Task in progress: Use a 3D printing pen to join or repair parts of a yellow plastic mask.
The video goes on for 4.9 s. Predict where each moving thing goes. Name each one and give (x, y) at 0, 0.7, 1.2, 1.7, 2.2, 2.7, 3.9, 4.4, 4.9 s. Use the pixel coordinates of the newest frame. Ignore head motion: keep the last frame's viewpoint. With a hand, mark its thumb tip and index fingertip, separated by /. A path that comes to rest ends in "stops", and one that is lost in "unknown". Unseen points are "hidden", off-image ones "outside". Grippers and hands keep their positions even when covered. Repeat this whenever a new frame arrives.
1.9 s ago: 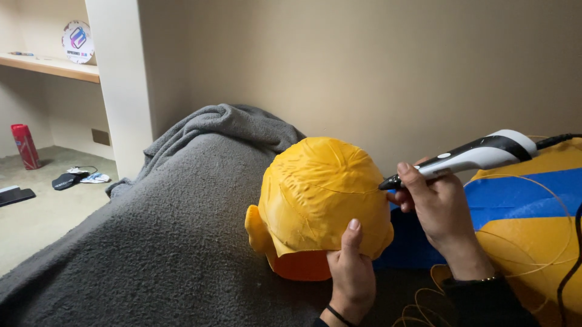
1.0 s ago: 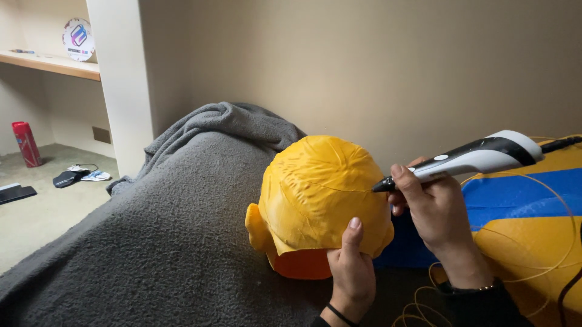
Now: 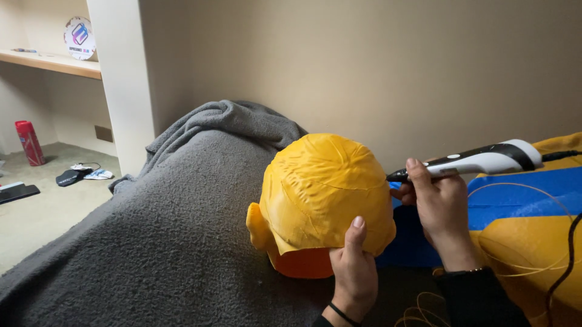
yellow plastic head-shaped mask: (325, 202) (324, 203) (325, 205) (325, 206) (323, 205) (323, 205) (329, 204) (336, 208) (339, 210)
black and white 3D printing pen: (467, 163) (471, 170) (473, 176) (467, 181) (467, 182) (469, 186) (471, 201) (500, 208) (497, 224)
left hand: (358, 221)/(362, 204) (360, 223)/(355, 196) (361, 223)/(363, 197) (366, 223)/(367, 201) (372, 223)/(374, 205) (384, 223)/(390, 210) (321, 237)/(344, 209) (357, 248)/(369, 209) (324, 283)/(330, 242)
right hand: (412, 161)/(409, 174) (415, 165)/(412, 181) (412, 171)/(408, 187) (398, 177)/(402, 189) (397, 178)/(402, 190) (396, 180)/(400, 190) (402, 187)/(406, 192) (429, 186)/(430, 193) (433, 197)/(430, 200)

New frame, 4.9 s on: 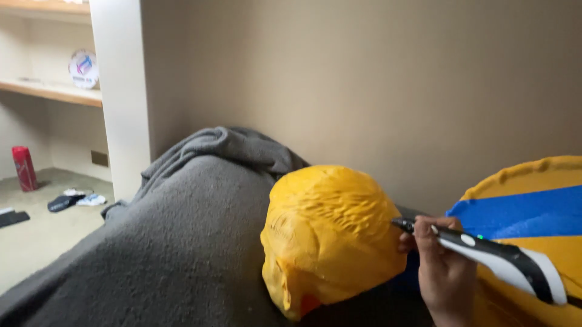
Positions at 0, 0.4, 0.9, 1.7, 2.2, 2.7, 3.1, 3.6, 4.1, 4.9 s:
yellow plastic head-shaped mask: (331, 238) (324, 241) (297, 238) (301, 229) (299, 227) (295, 215) (292, 205) (295, 214) (288, 215) (286, 216)
black and white 3D printing pen: (484, 253) (448, 263) (396, 197) (405, 162) (384, 152) (381, 125) (368, 128) (364, 142) (356, 145) (355, 143)
left hand: (316, 314)/(323, 270) (332, 195)/(326, 166) (278, 262)/(258, 199) (265, 254)/(239, 207) (257, 260)/(239, 216) unknown
right hand: (422, 225)/(420, 229) (410, 226)/(407, 224) (362, 177)/(360, 176) (361, 166)/(360, 177) (345, 161)/(348, 175) (341, 138)/(343, 152) (333, 140)/(336, 154) (327, 156)/(332, 169) (319, 159)/(325, 174) (318, 164)/(325, 176)

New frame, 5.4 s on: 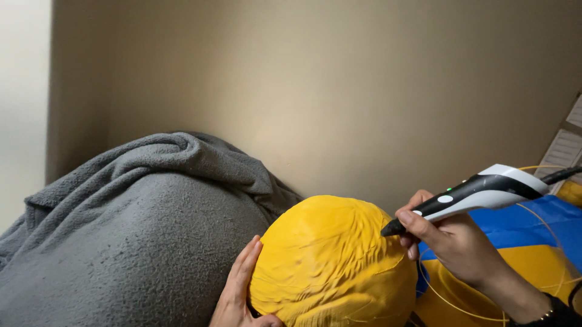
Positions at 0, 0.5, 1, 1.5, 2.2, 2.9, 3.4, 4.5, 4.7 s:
yellow plastic head-shaped mask: (333, 265) (336, 266) (337, 265) (338, 262) (341, 260) stops
black and white 3D printing pen: (467, 197) (473, 201) (473, 203) (478, 213) (481, 222) (475, 219) (473, 225) (463, 220) (460, 220)
left hand: (279, 317)/(256, 242) (283, 319)/(258, 242) (286, 318)/(261, 241) (288, 313)/(261, 236) (293, 304)/(265, 233) (295, 302)/(267, 232) (297, 299)/(269, 231) (303, 298)/(271, 230) (303, 298)/(271, 229)
right hand: (405, 214)/(405, 224) (408, 218)/(406, 226) (407, 220)/(407, 226) (406, 224)/(407, 224) (406, 225)/(407, 225) (402, 229)/(402, 226) (399, 231)/(402, 228) (393, 230)/(397, 225) (389, 230)/(396, 227)

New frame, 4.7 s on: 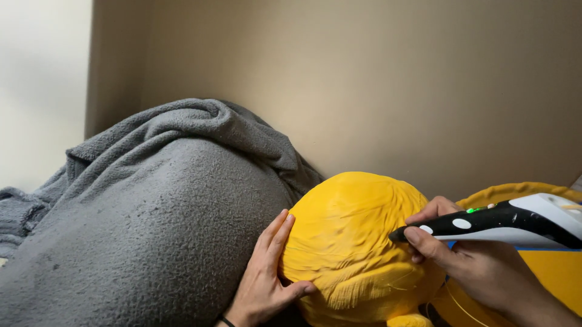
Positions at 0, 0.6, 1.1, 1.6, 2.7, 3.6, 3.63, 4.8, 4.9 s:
yellow plastic head-shaped mask: (360, 250) (363, 250) (364, 250) (368, 249) (364, 247) (371, 244) (371, 244) (381, 238) (381, 238)
black and white 3D printing pen: (492, 225) (494, 230) (491, 235) (512, 288) (499, 266) (492, 255) (492, 255) (484, 260) (482, 259)
left hand: (316, 287)/(288, 215) (320, 288)/(291, 215) (320, 286)/(293, 215) (329, 297)/(294, 230) (337, 312)/(295, 227) (344, 306)/(303, 223) (344, 305)/(304, 223) (354, 300)/(312, 220) (355, 300)/(313, 220)
right hand: (412, 228)/(418, 225) (415, 236)/(417, 231) (411, 241)/(413, 234) (476, 263)/(454, 246) (441, 249)/(447, 244) (446, 244)/(453, 239) (446, 244)/(453, 239) (437, 248)/(445, 241) (435, 248)/(445, 241)

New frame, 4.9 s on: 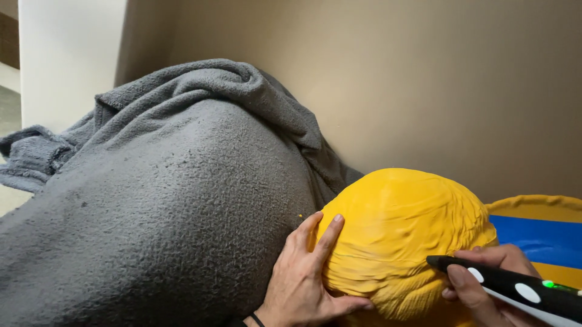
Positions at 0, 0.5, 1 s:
yellow plastic head-shaped mask: (406, 247) (413, 246) (417, 243)
black and white 3D printing pen: (511, 287) (505, 288) (493, 288)
left hand: (368, 306)/(335, 216) (375, 305)/(344, 215) (378, 302)/(347, 213)
right hand: (459, 267)/(470, 261) (454, 271)/(456, 261) (448, 275)/(452, 260)

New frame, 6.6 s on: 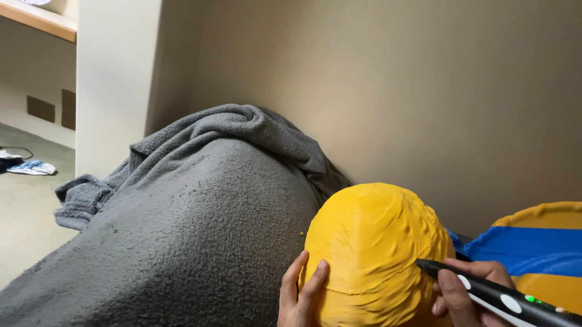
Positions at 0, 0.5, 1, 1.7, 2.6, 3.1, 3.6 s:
yellow plastic head-shaped mask: hidden hidden hidden (381, 258) (395, 254) (404, 253) (406, 259)
black and white 3D printing pen: (498, 298) (500, 289) (485, 305) (457, 305) (429, 301) (455, 313) outside
right hand: (447, 271)/(456, 267) (451, 262)/(460, 260) (443, 280)/(448, 270) (423, 287)/(435, 277) (420, 303)/(423, 286) unknown

